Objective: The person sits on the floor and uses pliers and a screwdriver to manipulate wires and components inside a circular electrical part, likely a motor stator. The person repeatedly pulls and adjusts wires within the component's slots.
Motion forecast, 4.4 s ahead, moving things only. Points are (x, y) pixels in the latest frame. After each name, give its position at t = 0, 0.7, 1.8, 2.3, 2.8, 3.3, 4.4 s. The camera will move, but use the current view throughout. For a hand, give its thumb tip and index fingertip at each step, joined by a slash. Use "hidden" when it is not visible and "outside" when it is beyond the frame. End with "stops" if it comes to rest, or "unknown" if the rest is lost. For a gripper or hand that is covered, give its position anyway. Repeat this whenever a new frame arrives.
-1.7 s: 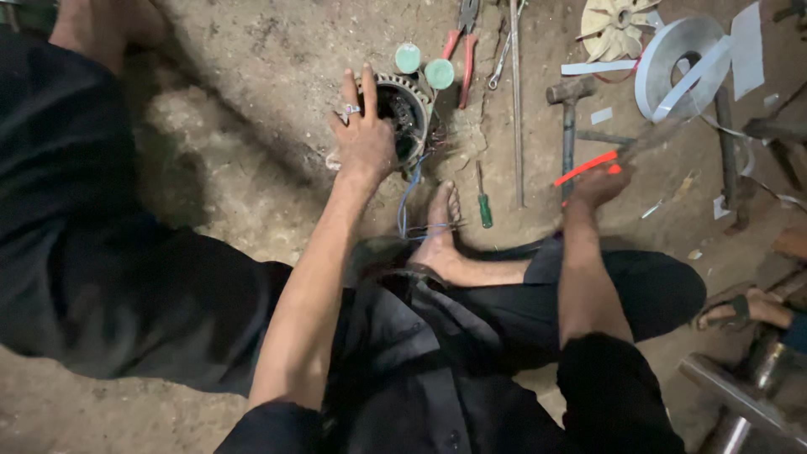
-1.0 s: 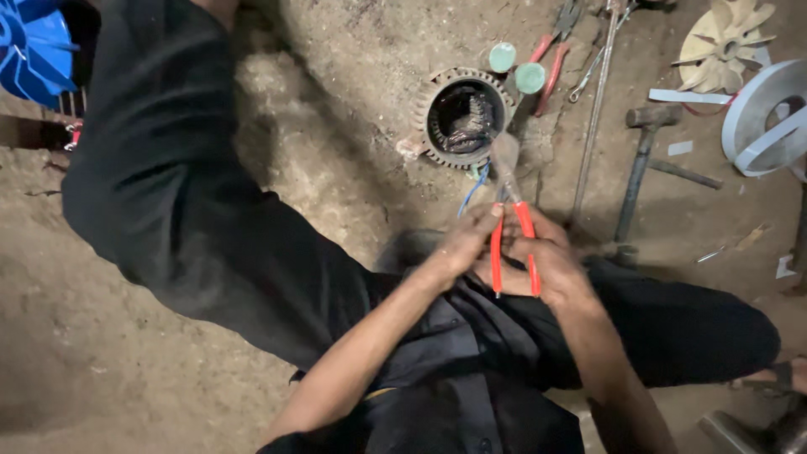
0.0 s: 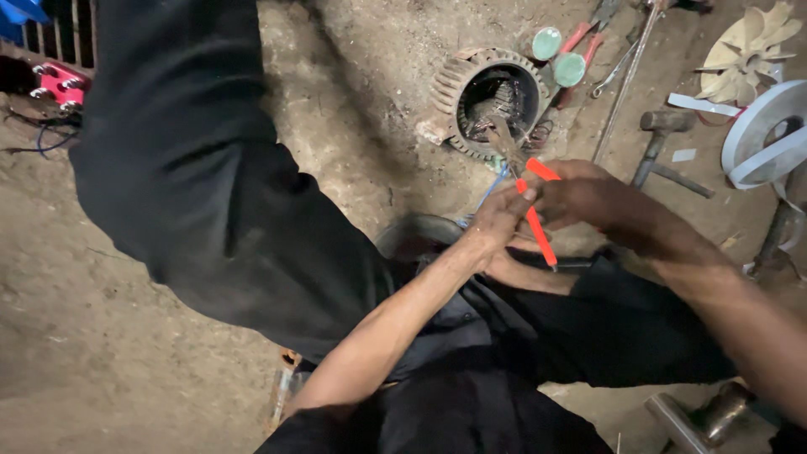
orange-handled metal snips: (522, 174) (508, 182) (500, 177) (506, 175) (510, 179) (506, 171) (493, 168)
bundle of blue lead wires: (489, 193) (489, 193) (489, 193) (489, 193) (489, 193) (489, 193) (540, 196)
left hand: (533, 192)/(542, 185) (476, 135)/(485, 108) (478, 138)/(483, 114) (477, 141)/(475, 119) (478, 136)/(480, 125) (509, 209)/(522, 220) (477, 191)/(482, 225)
right hand: (537, 188)/(523, 193) (517, 211)/(513, 197) (499, 231)/(493, 230) (501, 214)/(497, 216) (501, 220)/(503, 227) (505, 219)/(511, 216) (521, 213)/(516, 209)

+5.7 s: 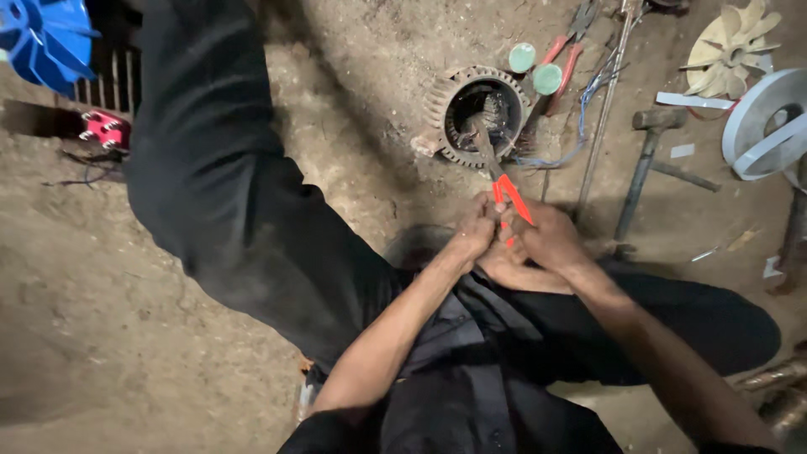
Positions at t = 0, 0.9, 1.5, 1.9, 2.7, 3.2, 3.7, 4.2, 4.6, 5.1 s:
orange-handled metal snips: (498, 180) (493, 180) (499, 185) (499, 182) (491, 183) (490, 183) (494, 184) (495, 181) (528, 186) (501, 185)
left hand: (504, 202)/(507, 199) (505, 192)/(502, 212) (493, 192)/(506, 224) (490, 185)/(513, 191) (500, 178)/(491, 202) (496, 179)/(496, 207) (501, 177)/(501, 201) (512, 178)/(512, 203) (522, 196)/(514, 219) (489, 189)/(502, 211)
right hand: (512, 223)/(501, 218) (521, 206)/(520, 220) (523, 203)/(525, 221) (517, 199)/(511, 217) (488, 217)/(470, 227) (483, 219)/(478, 233) (496, 207)/(485, 212) (514, 201)/(519, 223) (557, 203)/(555, 210) (531, 199)/(528, 218)

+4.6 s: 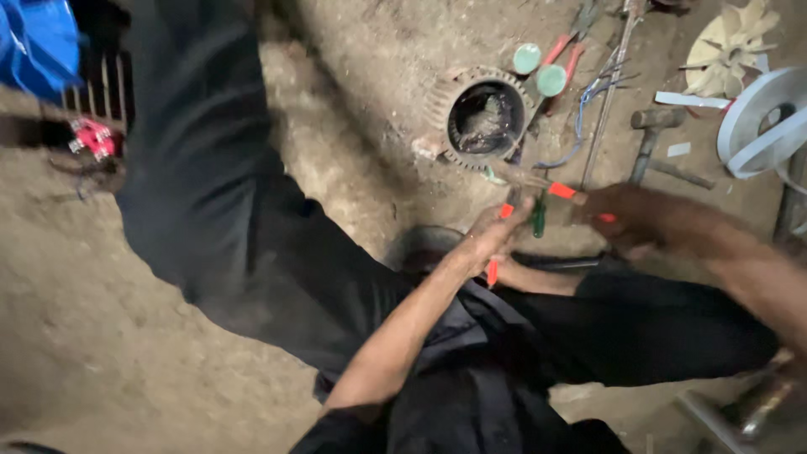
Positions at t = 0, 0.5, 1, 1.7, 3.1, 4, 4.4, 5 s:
orange-handled metal snips: (532, 193) (504, 191) (495, 187) (492, 192) (514, 192) (489, 191) (488, 190) (500, 186)
left hand: (525, 202)/(517, 225) (491, 194)/(504, 216) (498, 178)/(507, 206) (493, 181)/(502, 209) (515, 197)/(519, 210) (486, 174)/(510, 198) (494, 175)/(489, 193) (508, 175)/(510, 176)
right hand: (562, 211)/(560, 218) (536, 206)/(533, 226) (503, 206)/(495, 215) (490, 212)/(483, 238) (536, 216)/(540, 230) (492, 208)/(480, 215) (479, 215)/(474, 226) (506, 215)/(515, 193)

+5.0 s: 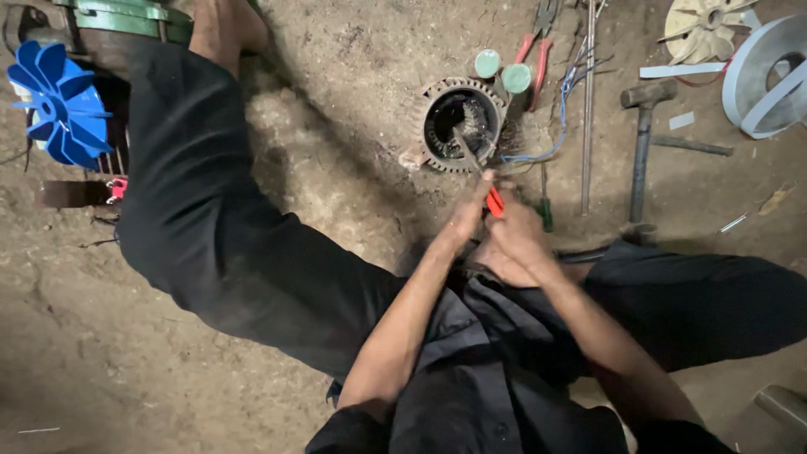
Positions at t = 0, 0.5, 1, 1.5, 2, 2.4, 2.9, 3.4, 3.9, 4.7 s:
orange-handled metal snips: (484, 184) (481, 184) (528, 190) (503, 186) (489, 185) (477, 180) (470, 183) (472, 187) (565, 205) (550, 233)
left hand: (487, 172)/(495, 173) (472, 179)/(489, 205) (489, 181)/(493, 161) (502, 195)/(513, 197) (482, 191)/(508, 200) (467, 178)/(493, 189) (460, 178)/(489, 198) (465, 170)/(479, 188) (457, 143)/(452, 130) (505, 166)/(451, 144)
right hand: (494, 211)/(501, 188) (494, 208)/(485, 217) (543, 208)/(538, 226) (527, 213)/(516, 221) (513, 193)/(499, 202) (485, 198)/(475, 201) (474, 205)/(462, 225) (473, 212)/(473, 233) (554, 222)/(545, 220) (545, 253)/(530, 253)

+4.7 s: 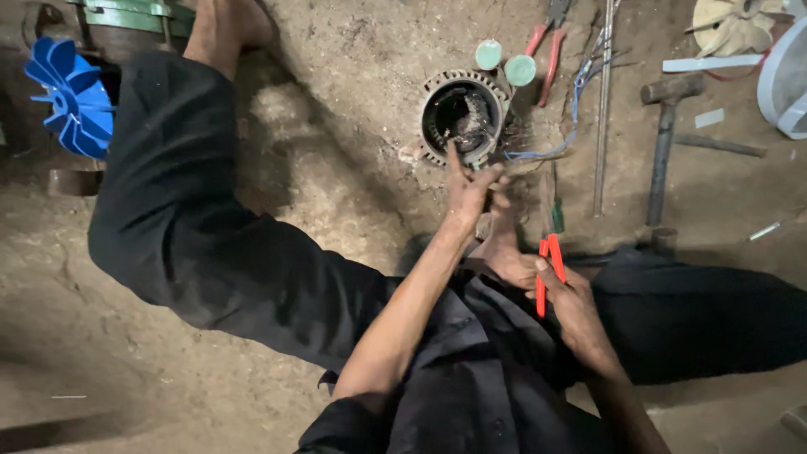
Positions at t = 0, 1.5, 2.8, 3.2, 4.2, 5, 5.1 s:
orange-handled metal snips: (549, 240) (619, 160) (619, 160) (619, 160) (619, 160) hidden hidden
green-handled screwdriver: (556, 204) (564, 187) (490, 170) (489, 171) (482, 169) hidden hidden
left hand: (500, 169)/(448, 143) (466, 195)/(457, 183) (426, 161)/(399, 142) (425, 161)/(398, 140) (423, 162)/(396, 142) (440, 160)/(401, 129) (441, 159)/(401, 129)
right hand: (541, 261)/(528, 259) (560, 198)/(581, 191) (489, 180)/(487, 168) (481, 180)/(479, 163) (467, 169)/(468, 155) (454, 114)/(458, 110) (455, 113)/(462, 108)

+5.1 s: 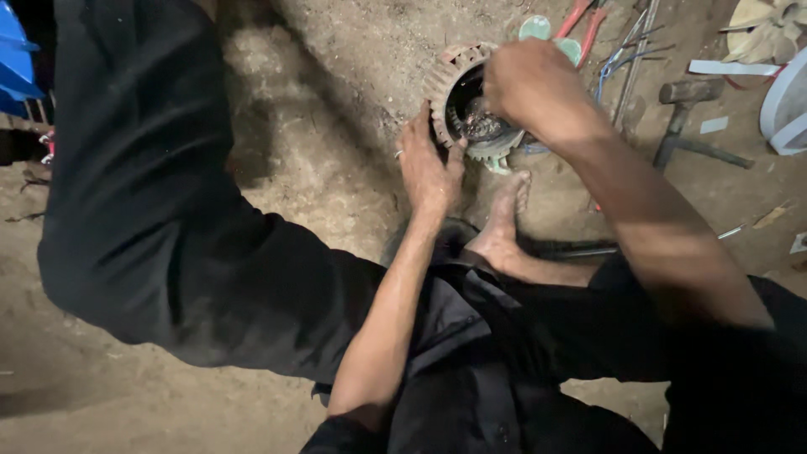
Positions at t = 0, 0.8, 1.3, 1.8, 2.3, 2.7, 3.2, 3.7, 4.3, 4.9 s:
orange-handled metal snips: hidden (624, 147) (640, 162) (575, 225) (543, 206) (508, 163) (498, 162) (538, 187) (632, 169) (626, 207)
left hand: (462, 143)/(421, 101) (483, 106)/(479, 93) (483, 86)/(482, 77) (555, 224)/(555, 208) (525, 217)/(519, 188) (510, 179)/(531, 189) (497, 182)/(515, 182) (502, 180)/(507, 175) (473, 115)/(459, 58) (499, 152)/(480, 103)
right hand: (495, 95)/(503, 91) (611, 168)/(629, 166) (631, 163)/(639, 171) (586, 250)/(556, 254) (576, 222)/(568, 239) (540, 169)/(546, 190) (514, 203)/(499, 209) (547, 219)/(539, 215) (604, 172)/(604, 173) (571, 103)/(572, 108)

